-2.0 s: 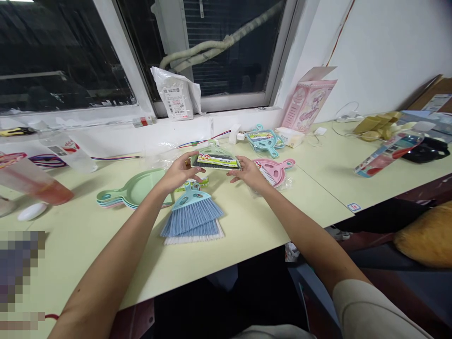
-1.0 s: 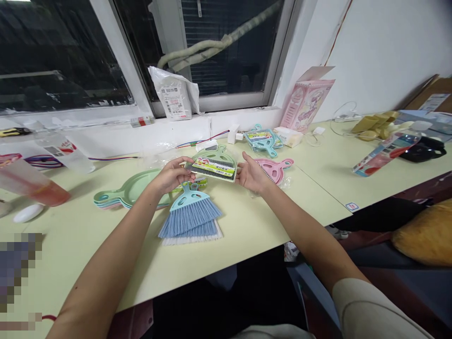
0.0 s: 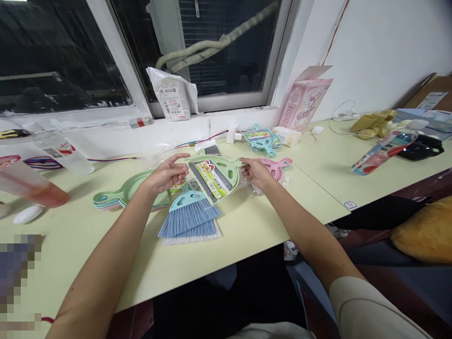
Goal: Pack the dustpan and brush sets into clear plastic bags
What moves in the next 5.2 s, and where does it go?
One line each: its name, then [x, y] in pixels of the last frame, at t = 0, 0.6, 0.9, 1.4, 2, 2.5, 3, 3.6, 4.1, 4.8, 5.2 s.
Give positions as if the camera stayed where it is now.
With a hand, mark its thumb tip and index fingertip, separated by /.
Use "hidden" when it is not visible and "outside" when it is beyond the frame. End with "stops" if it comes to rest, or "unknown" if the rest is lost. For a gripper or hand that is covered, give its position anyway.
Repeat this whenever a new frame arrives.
green dustpan and brush set in clear bag: [217, 176] [216, 169] [205, 175] [206, 182] [208, 183] [207, 191] [205, 191] [204, 196] stops
left hand: [188, 171]/[190, 156] [195, 170]/[190, 166] [185, 169]/[182, 166] [189, 170]/[187, 166] [196, 176]/[192, 163] [198, 172]/[193, 160] [195, 173]/[188, 154] [194, 170]/[187, 168] [195, 163]/[190, 171] [198, 166]/[200, 167] [194, 167]/[197, 172]
right hand: [240, 160]/[243, 163] [242, 162]/[244, 161] [235, 181]/[229, 171] [224, 186]/[227, 186] [224, 184]/[227, 186] [224, 190]/[225, 193] [220, 191]/[224, 194] [220, 194]/[225, 199] [219, 197]/[223, 200] [222, 195]/[224, 197] [222, 195]/[225, 197]

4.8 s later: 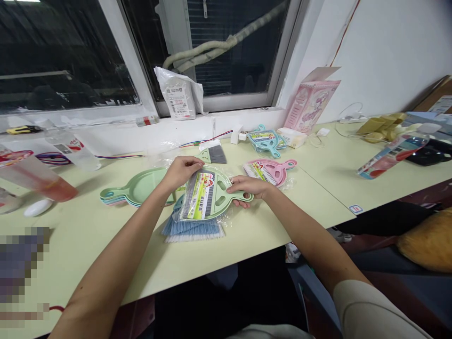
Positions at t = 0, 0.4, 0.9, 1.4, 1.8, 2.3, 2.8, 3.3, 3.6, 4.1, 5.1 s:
green dustpan and brush set in clear bag: [207, 195] [207, 196] [208, 193] [211, 188] [213, 183] [216, 179] [218, 172] [221, 167] stops
left hand: [203, 165]/[204, 166] [199, 165]/[202, 171] [202, 164]/[205, 161] [202, 166]/[205, 167] [201, 167]/[205, 171] [203, 175]/[205, 175] [203, 177]/[206, 179] [206, 178]/[206, 172] [203, 174]/[205, 174] [204, 174]/[203, 174] [199, 177]/[203, 171]
right hand: [226, 194]/[228, 196] [226, 195]/[229, 197] [227, 191]/[229, 194] [228, 188]/[230, 190] [228, 184]/[231, 185] [230, 181]/[234, 181] [231, 176]/[235, 176] [233, 173]/[237, 174] stops

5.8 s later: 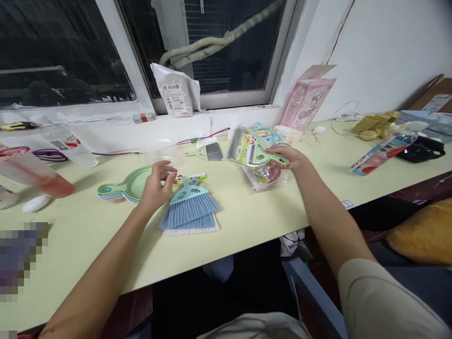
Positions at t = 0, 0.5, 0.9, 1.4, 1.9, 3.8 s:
green dustpan and brush set in clear bag: [251, 150] [267, 163] [263, 166] stops
left hand: [176, 173]/[172, 161] [182, 181]/[183, 175] [180, 180]/[181, 175] [181, 180]/[182, 176] stops
right hand: [263, 152]/[264, 156] [275, 157]/[283, 159] [270, 160]/[280, 156] [266, 159]/[270, 158] [270, 157]/[272, 156] [283, 138]/[284, 140]

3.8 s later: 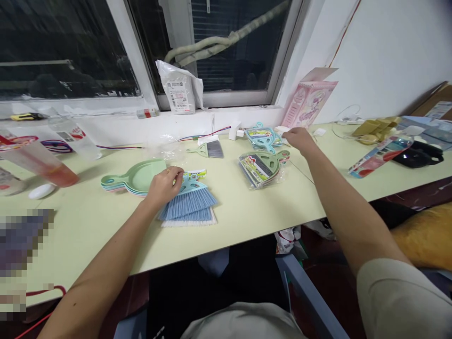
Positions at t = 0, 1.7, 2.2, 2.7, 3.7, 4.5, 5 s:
small blue hand brush: [188, 197] [221, 176] hidden hidden [205, 190] stops
green dustpan: [145, 175] [145, 177] [132, 161] [198, 200] [203, 200] [208, 195] [209, 197]
left hand: [181, 175]/[183, 174] [119, 176]/[114, 176] [77, 152]/[83, 143] [184, 162]/[188, 160] [191, 159]/[190, 166] [204, 178]/[197, 179] [203, 179]/[197, 180]
right hand: [282, 138]/[283, 139] [216, 168]/[218, 172] unknown

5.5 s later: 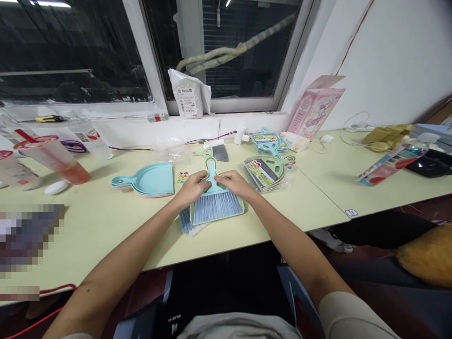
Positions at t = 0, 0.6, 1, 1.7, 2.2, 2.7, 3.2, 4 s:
small blue hand brush: [215, 193] [210, 179] [203, 174] [221, 161] [220, 162] [222, 161] [221, 163] [214, 165]
green dustpan: [215, 200] [213, 187] [208, 176] [223, 163] [222, 164] [224, 163] [223, 165] [216, 168]
yellow-green paper label: [196, 175] [196, 175] [196, 175] [196, 175] [196, 176] [189, 161] [197, 163] [215, 168]
left hand: [212, 183]/[203, 183] [204, 171]/[202, 174] [197, 167]/[195, 167] [187, 174]/[189, 178] [184, 170]/[183, 179] [175, 159]/[174, 157] [189, 161]/[183, 169] [198, 169]/[194, 176]
right hand: [212, 176]/[224, 186] [223, 175]/[222, 172] [222, 171]/[221, 170] [232, 165]/[231, 160] [232, 167]/[231, 161] [234, 167]/[233, 160] [229, 168]/[229, 160] [221, 173]/[221, 161]

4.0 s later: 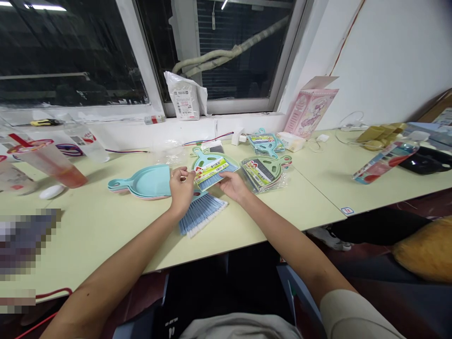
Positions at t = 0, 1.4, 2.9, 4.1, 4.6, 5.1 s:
yellow-green paper label: [211, 169] [218, 171] [220, 171] [219, 171] [224, 169] [223, 169]
clear plastic bag: [168, 151] [168, 151] [168, 151] [168, 151] [174, 158] [182, 168]
left hand: [195, 171]/[191, 177] [203, 176]/[200, 171] [210, 188]/[218, 182] unknown
right hand: [218, 175]/[218, 162] [218, 172]/[221, 165] [220, 171]/[220, 165] [223, 169]/[224, 163] [226, 167]/[227, 161] [227, 167]/[229, 161]

